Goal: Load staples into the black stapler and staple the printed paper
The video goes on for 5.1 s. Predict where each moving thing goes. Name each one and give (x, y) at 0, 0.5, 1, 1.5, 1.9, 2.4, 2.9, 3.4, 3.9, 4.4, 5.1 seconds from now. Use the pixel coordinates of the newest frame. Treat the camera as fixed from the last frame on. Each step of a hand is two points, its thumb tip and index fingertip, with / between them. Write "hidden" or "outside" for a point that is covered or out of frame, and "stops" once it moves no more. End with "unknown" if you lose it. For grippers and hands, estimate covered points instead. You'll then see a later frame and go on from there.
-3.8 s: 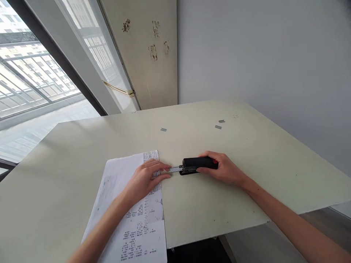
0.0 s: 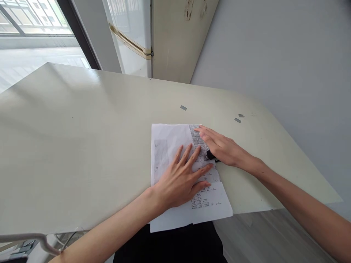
black stapler: (214, 156) (213, 156) (214, 155) (212, 156) (211, 156) (235, 152) (224, 157) (239, 161) (237, 161) (238, 160) (260, 172)
printed paper sheets: (185, 175) (185, 175) (185, 175) (185, 175) (185, 175) (185, 175) (185, 175) (185, 175) (185, 175) (185, 175) (216, 181)
left hand: (210, 185)/(214, 165) (209, 184)/(214, 165) (209, 184)/(212, 165) (209, 184)/(212, 165) (210, 184)/(212, 164) (209, 183)/(212, 164) (198, 183)/(205, 164) (185, 181)/(191, 159) (150, 170)/(149, 145) (146, 179)/(150, 153) (185, 183)/(193, 159)
right hand: (202, 134)/(194, 130) (201, 133)/(194, 130) (202, 132)/(195, 131) (200, 133)/(194, 132) (200, 135)/(193, 133) (194, 140)/(190, 130) (223, 156)/(213, 149) (246, 166)/(237, 156) (241, 164)/(236, 156) (243, 162)/(238, 156) (285, 178)/(256, 163)

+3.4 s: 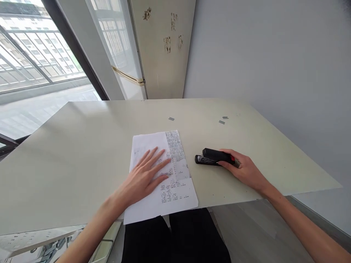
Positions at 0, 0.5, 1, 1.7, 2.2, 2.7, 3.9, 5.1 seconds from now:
black stapler: (217, 157) (217, 157) (219, 156) (231, 162) (235, 140) (183, 126) (175, 129) (152, 140)
printed paper sheets: (159, 175) (159, 175) (159, 175) (194, 176) (249, 154) (244, 159) stops
left hand: (166, 177)/(172, 159) (141, 172)/(139, 151) (138, 180)/(140, 158) (169, 181)/(173, 159) (224, 155)/(226, 138) (150, 125)/(154, 127) (148, 124)/(151, 126) (135, 126)/(139, 121)
right hand: (220, 160)/(216, 153) (220, 160)/(218, 154) (222, 158)/(221, 154) (243, 163)/(226, 156) (243, 140)/(234, 138) (185, 130)/(184, 127) (184, 123)/(180, 127) (158, 138)/(151, 143)

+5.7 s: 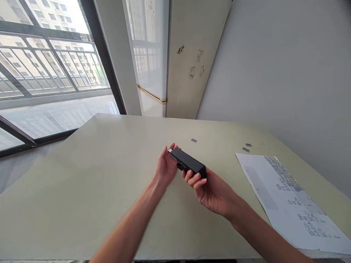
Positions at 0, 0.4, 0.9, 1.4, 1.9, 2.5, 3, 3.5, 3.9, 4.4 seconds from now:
black stapler: (188, 164) (200, 163) (205, 163) (184, 142) (178, 136) stops
printed paper sheets: (285, 199) (285, 199) (285, 199) (285, 199) (285, 199) (285, 199) (285, 199) (282, 193) (269, 199) (210, 201)
strip of staples: hidden hidden hidden hidden (175, 157) (246, 146) (249, 146) stops
left hand: (167, 146)/(173, 145) (167, 146)/(174, 144) (186, 152)/(193, 154) (168, 145)/(174, 147) (167, 145)/(175, 143) (170, 143)/(178, 146) (170, 143)/(177, 146) (177, 149)/(183, 155) (182, 177)/(183, 184) (186, 183)/(187, 182)
right hand: (193, 167)/(183, 169) (203, 157)/(200, 167) (205, 162)/(207, 164) (187, 145)/(187, 141) (175, 154)/(175, 150) (243, 148)/(244, 146) (260, 150)/(260, 147) (297, 197)/(293, 176) (273, 205)/(270, 183) (220, 207)/(221, 183)

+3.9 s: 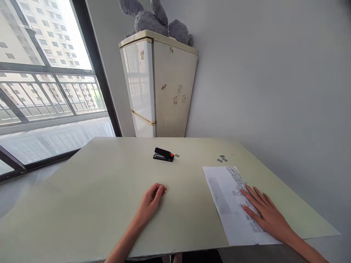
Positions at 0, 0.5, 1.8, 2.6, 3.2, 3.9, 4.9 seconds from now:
black stapler: (163, 155) (163, 155) (168, 155) (209, 186) (212, 191) stops
printed paper sheets: (239, 203) (189, 205) (163, 195) stops
left hand: (163, 187)/(166, 194) (168, 192)/(169, 192) (166, 156)/(168, 149) (208, 185)/(207, 182) (204, 197)/(202, 192) (193, 194)/(193, 193) (182, 156)/(181, 158)
right hand: (245, 210)/(241, 190) (199, 214)/(198, 192) (214, 211)/(213, 192) (228, 195)/(221, 188) (228, 185)/(223, 186) (215, 196)/(216, 187) (215, 194)/(216, 189)

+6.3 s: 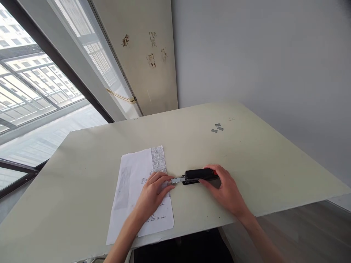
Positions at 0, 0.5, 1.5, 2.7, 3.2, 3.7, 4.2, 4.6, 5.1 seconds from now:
black stapler: (200, 175) (199, 184) (197, 185) (194, 189) (192, 191) (191, 190) (191, 188) (190, 189) (194, 188)
printed paper sheets: (140, 191) (140, 191) (146, 193) (164, 207) (167, 214) stops
left hand: (173, 185)/(176, 180) (189, 196)/(186, 182) (152, 153)/(148, 154) (186, 224)/(188, 200) (195, 237)/(194, 206) (197, 238)/(195, 206) (198, 238)/(195, 207) (198, 233)/(196, 205) unknown
right hand: (202, 179)/(205, 170) (201, 185)/(200, 174) (199, 187)/(201, 177) (183, 170)/(182, 163) (175, 172)/(175, 166) (174, 172)/(177, 166) (174, 172)/(177, 167) (175, 174)/(175, 168) (178, 170)/(177, 167)

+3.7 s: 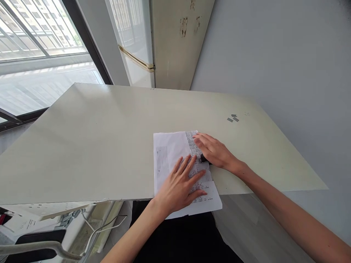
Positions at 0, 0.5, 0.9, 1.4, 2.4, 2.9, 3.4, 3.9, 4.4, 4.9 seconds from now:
black stapler: (205, 159) (204, 158) (204, 158) (207, 158) (205, 159) (204, 159) (202, 159) (212, 157) (224, 156) (210, 158)
right hand: (195, 139)/(192, 138) (194, 141)/(191, 139) (193, 142)/(190, 140) (197, 140)/(192, 139) (195, 141)/(191, 140) (194, 140)/(190, 140) (193, 141)/(189, 140) (192, 143)/(189, 139) (190, 144)/(188, 135) (214, 161)/(209, 155)

